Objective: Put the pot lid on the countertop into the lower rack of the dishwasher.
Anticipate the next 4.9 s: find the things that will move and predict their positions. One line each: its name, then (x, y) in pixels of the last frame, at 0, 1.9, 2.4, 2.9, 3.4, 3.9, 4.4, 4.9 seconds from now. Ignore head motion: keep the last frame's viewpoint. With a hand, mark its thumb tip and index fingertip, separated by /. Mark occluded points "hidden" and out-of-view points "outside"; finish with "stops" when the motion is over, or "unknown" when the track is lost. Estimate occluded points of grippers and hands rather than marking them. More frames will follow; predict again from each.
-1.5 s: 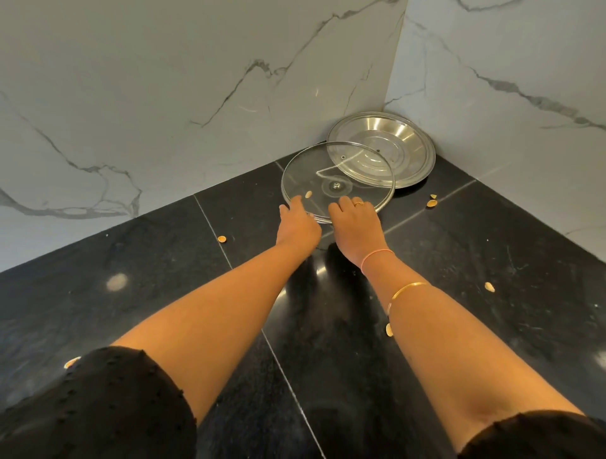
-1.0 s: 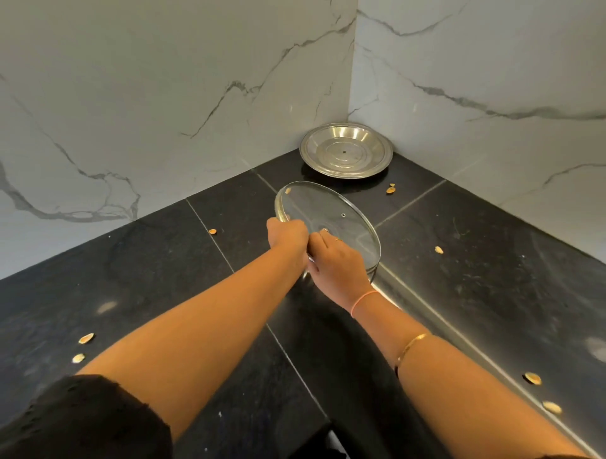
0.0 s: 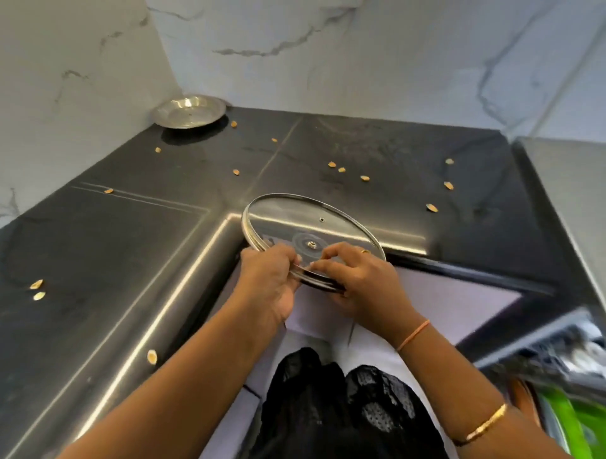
large glass pot lid with black knob: (312, 242) outside outside outside outside outside stops
left hand: (294, 258)/(280, 236) outside unknown
right hand: (320, 276)/(316, 267) outside outside outside outside outside outside outside

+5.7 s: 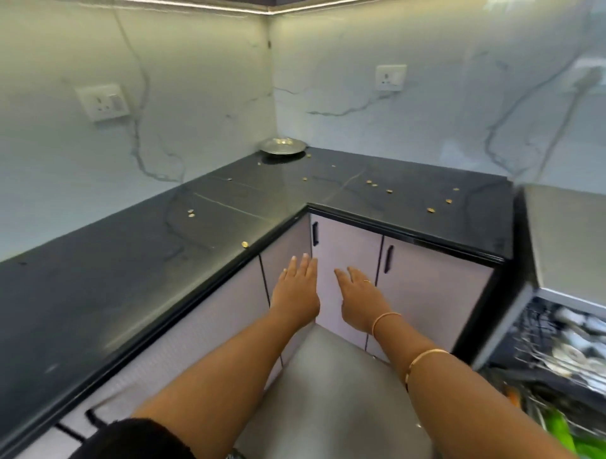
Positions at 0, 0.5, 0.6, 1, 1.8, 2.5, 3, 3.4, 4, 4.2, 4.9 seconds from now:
stainless steel pot lid: (283, 146) (283, 146) (283, 146) (283, 146) (283, 146) (284, 144) (276, 140) (268, 154) (294, 194) (343, 215) outside
left hand: (311, 287)/(311, 249) (281, 204)/(277, 179) (282, 184)/(279, 161) (282, 153)/(276, 139) (275, 151)/(271, 140) (268, 156)/(264, 146) (267, 136)/(256, 136) (267, 152)/(264, 154) (291, 200)/(296, 189) (337, 220)/(347, 208) outside
right hand: (345, 299)/(336, 263) (302, 209)/(291, 186) (296, 190)/(285, 169) (287, 154)/(282, 141) (287, 157)/(281, 148) (286, 155)/(284, 154) (280, 141)/(278, 138) (280, 156)/(278, 152) (312, 215)/(310, 213) (360, 241)/(357, 239) outside

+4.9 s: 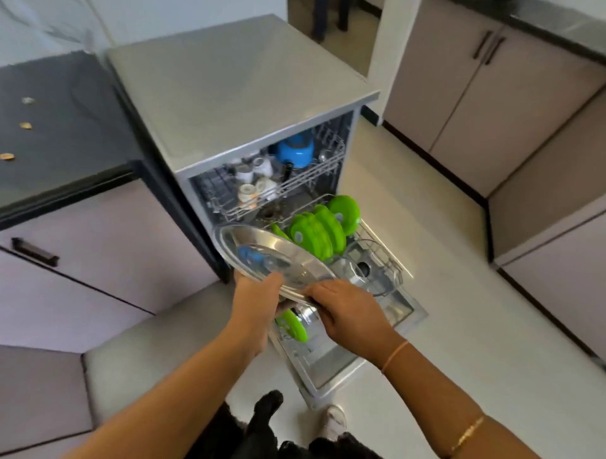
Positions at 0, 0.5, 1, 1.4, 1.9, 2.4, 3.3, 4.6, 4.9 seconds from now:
large glass pot lid with black knob: (369, 268) (369, 268) (369, 268) (379, 260) (370, 264) stops
stainless steel pot lid: (276, 262) (369, 226) (403, 210) (410, 228) (397, 235) (387, 243) (386, 242) (394, 236) (398, 231)
left hand: (280, 281)/(275, 265) (382, 230)/(364, 217) (408, 196)/(390, 192) (394, 252)/(392, 247) (386, 261)/(386, 258) (388, 264)/(387, 263) (383, 263)/(388, 249) (378, 271)/(379, 255) (376, 274)/(376, 258)
right hand: (316, 303)/(304, 299) (399, 259)/(389, 253) (419, 226)/(415, 225) (424, 239)/(421, 239) (411, 246)/(409, 247) (402, 251)/(400, 252) (407, 246)/(402, 245) (424, 240)/(418, 236) (430, 235)/(424, 232)

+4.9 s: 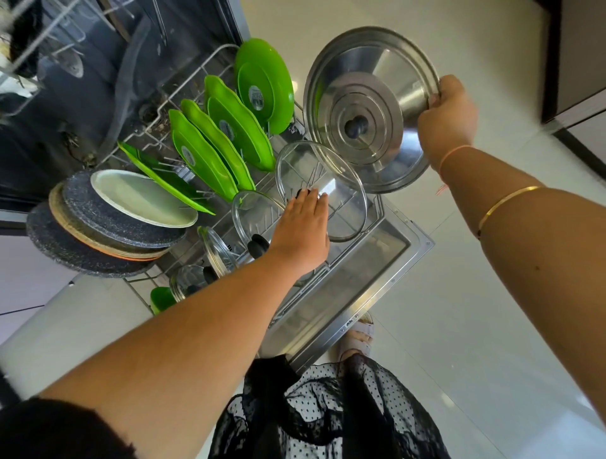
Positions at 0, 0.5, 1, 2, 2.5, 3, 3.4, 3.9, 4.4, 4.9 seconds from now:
stainless steel pot lid: (369, 112) (348, 139) (353, 121) (340, 167) (346, 160) (344, 166) stops
wire dishwasher rack with plates and lids: (241, 201) (241, 201) (241, 201) (241, 201) (241, 201) (241, 201) (241, 201) (241, 201) (241, 201) (185, 187)
left hand: (325, 224)/(324, 186) (326, 219)/(327, 181) (322, 229)/(321, 191) (321, 236)/(320, 197) (326, 242)/(324, 201) (323, 270)/(315, 230) (306, 307)/(294, 264) (311, 333)/(294, 294) (303, 311)/(275, 291) (257, 263)/(226, 236)
right hand: (447, 108)/(431, 102) (410, 134)/(396, 123) (418, 102)/(401, 87) (396, 178)/(387, 176) (381, 200)/(396, 168) (371, 202)/(388, 167) (370, 257)/(368, 200) (341, 305)/(320, 264) (334, 296)/(310, 254) (293, 250)/(266, 207)

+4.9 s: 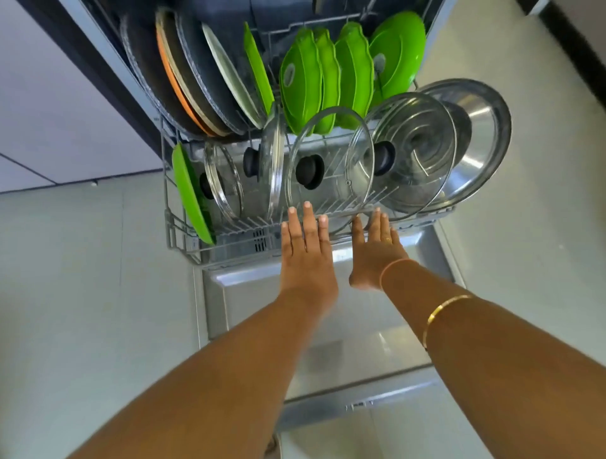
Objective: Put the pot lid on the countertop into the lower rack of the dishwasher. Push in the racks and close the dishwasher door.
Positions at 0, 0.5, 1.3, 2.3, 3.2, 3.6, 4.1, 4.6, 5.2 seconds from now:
wire dishwasher rack with plates and lids: (294, 142) (287, 96) (270, 50) (279, 76) (279, 76) (279, 76) (279, 76) (279, 76) hidden
stainless steel dishwasher door: (322, 284) (322, 284) (322, 284) (322, 284) (322, 284) (333, 307) (338, 293) (349, 170) outside
left hand: (320, 259)/(316, 206) (290, 171)/(299, 119) (272, 96)/(278, 42) (305, 273)/(293, 242) (312, 420)/(308, 370) (306, 416)/(310, 391) (321, 449)/(310, 401) (254, 167)/(236, 6) unknown
right hand: (359, 273)/(359, 211) (329, 196)/(336, 136) (318, 116)/(311, 64) (334, 293)/(329, 248) (353, 417)/(351, 359) (376, 402)/(364, 385) (399, 435)/(380, 388) (554, 112)/(497, 40) unknown

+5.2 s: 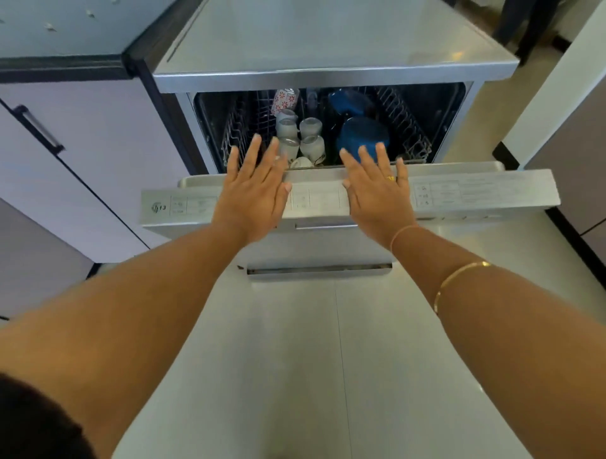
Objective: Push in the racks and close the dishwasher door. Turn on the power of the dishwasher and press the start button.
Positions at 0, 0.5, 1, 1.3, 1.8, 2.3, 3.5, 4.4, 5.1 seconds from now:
stainless steel dishwasher door: (327, 232) (321, 187) (320, 184) (320, 182) (321, 186) (321, 186) hidden hidden hidden
left hand: (289, 182)/(282, 148) (299, 103)/(266, 74) (292, 98)/(265, 71) (292, 106)/(267, 74) (270, 84)/(274, 65) (269, 66)/(269, 73) outside outside outside
right hand: (347, 177)/(346, 145) (303, 116)/(326, 57) (306, 96)/(329, 59) (311, 89)/(329, 56) (318, 99)/(322, 65) (316, 29)/(316, 42) outside outside outside

